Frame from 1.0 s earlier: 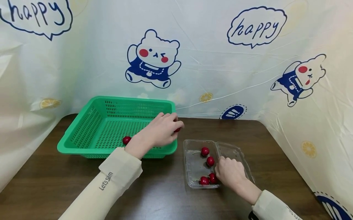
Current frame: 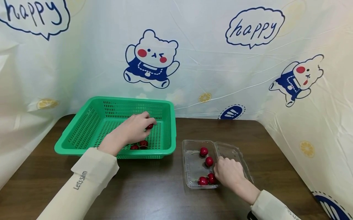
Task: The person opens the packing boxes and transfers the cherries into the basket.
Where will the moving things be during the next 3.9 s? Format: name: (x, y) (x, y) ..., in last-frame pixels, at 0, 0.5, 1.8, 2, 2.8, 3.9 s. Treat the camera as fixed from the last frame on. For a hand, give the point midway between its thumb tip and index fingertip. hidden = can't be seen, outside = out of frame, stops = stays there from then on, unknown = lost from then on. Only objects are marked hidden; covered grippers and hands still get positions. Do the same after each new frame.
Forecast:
red cherry: (149, 126) (137, 129) (133, 136) (134, 137) stops
left hand: (148, 128) (134, 131) (129, 140) (133, 138) (132, 137) (164, 131)

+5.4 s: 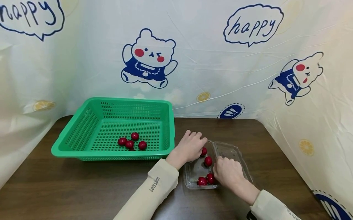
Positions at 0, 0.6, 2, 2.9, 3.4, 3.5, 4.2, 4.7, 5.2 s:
red cherry: (204, 151) hidden (204, 153) hidden hidden hidden (190, 138) (174, 131) (158, 127)
left hand: (199, 145) (200, 154) (199, 159) (203, 153) (201, 147) (200, 146) (186, 139) (169, 134) (155, 128)

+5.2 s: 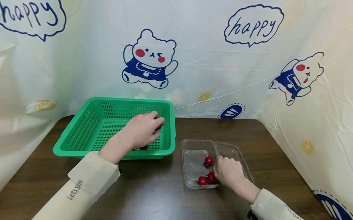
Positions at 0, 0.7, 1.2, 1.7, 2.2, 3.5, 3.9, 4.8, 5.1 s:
red cherry: (159, 126) (143, 125) (138, 127) (134, 130) (135, 134) (132, 136) stops
left hand: (156, 128) (140, 128) (135, 130) (132, 133) (132, 138) (132, 135) (135, 131) (165, 128) (175, 129)

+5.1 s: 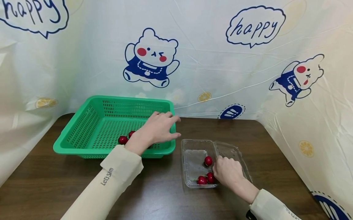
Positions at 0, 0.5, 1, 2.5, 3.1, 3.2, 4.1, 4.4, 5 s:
left hand: (175, 129) (186, 141) (195, 160) (199, 181) (195, 179) (195, 178) (194, 178) (195, 177) (196, 175)

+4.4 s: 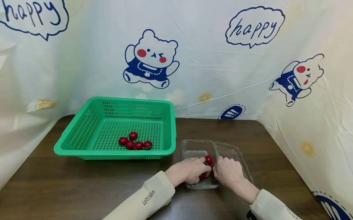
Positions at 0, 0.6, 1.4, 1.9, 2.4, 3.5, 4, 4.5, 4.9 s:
red cherry: (203, 175) (203, 175) (203, 165) (200, 155) (195, 144) (166, 128) (153, 129) (140, 128) (136, 132)
left hand: (196, 178) (197, 176) (198, 166) (197, 156) (192, 147) (164, 131) (150, 132) (137, 131) (132, 134)

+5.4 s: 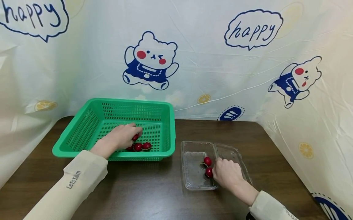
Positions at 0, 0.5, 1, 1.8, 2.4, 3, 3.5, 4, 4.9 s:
left hand: (129, 139) (128, 140) (129, 141) (130, 138) (133, 132) (154, 123) (171, 125) (185, 132) (204, 154)

